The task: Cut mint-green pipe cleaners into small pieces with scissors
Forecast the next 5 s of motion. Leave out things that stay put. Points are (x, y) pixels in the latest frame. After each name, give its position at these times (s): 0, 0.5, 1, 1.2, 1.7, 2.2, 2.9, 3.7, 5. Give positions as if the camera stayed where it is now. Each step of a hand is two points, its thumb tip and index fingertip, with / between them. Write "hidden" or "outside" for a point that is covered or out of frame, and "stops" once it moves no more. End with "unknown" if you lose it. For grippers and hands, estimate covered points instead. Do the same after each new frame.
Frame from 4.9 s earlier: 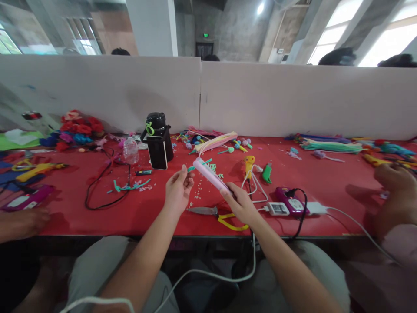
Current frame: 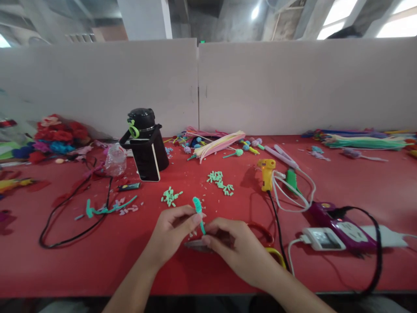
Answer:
teal pipe cleaner with a thick tip: (201, 220) (223, 245) (223, 258) (179, 230) (166, 237) (167, 254) stops
scissors with yellow and red handles: (228, 247) (228, 247) (228, 247) (228, 247) (249, 254) (272, 232) (273, 205) (250, 213) (250, 214)
small mint-green pipe cleaner piece: hidden hidden hidden hidden hidden hidden (217, 179) (233, 229) (237, 238)
left hand: (161, 211)/(157, 220) (176, 233)/(166, 240) (159, 236)/(157, 243) (132, 214)/(128, 219) (118, 221)/(109, 227) (135, 190)/(132, 192) (167, 171)/(167, 173) (180, 222)/(171, 218) (185, 237)/(185, 225)
right hand: (160, 235)/(163, 241) (168, 224)/(170, 224) (169, 230)/(169, 231) (189, 228)/(189, 217) (228, 264)/(213, 243) (223, 231)/(221, 220) (213, 208)/(228, 202) (180, 226)/(193, 213) (180, 232)/(192, 218)

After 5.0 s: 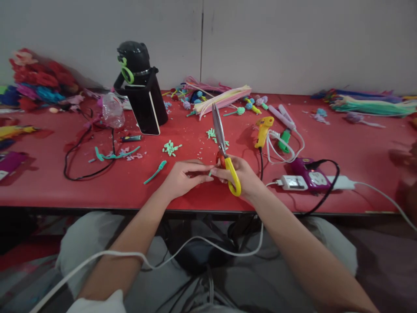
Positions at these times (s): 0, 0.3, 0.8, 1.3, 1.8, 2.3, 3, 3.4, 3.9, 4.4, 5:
scissors with yellow and red handles: (224, 153) (231, 151) (232, 149) (229, 152) (225, 153) (224, 161) (216, 166) (213, 167) stops
small mint-green pipe cleaner piece: (210, 172) (212, 170) (211, 165) (210, 166) (207, 166) (189, 157) (180, 154) stops
left hand: (171, 173)/(173, 166) (171, 169)/(166, 169) (166, 163)/(166, 164) (166, 164)/(167, 165) (163, 161)/(164, 165) (143, 151)/(142, 161) (137, 149)/(135, 161) stops
right hand: (167, 167)/(178, 161) (170, 160)/(182, 159) (170, 155)/(182, 156) (168, 158)/(181, 156) (165, 160)/(180, 157) (173, 171)/(193, 163) (173, 174)/(191, 167) stops

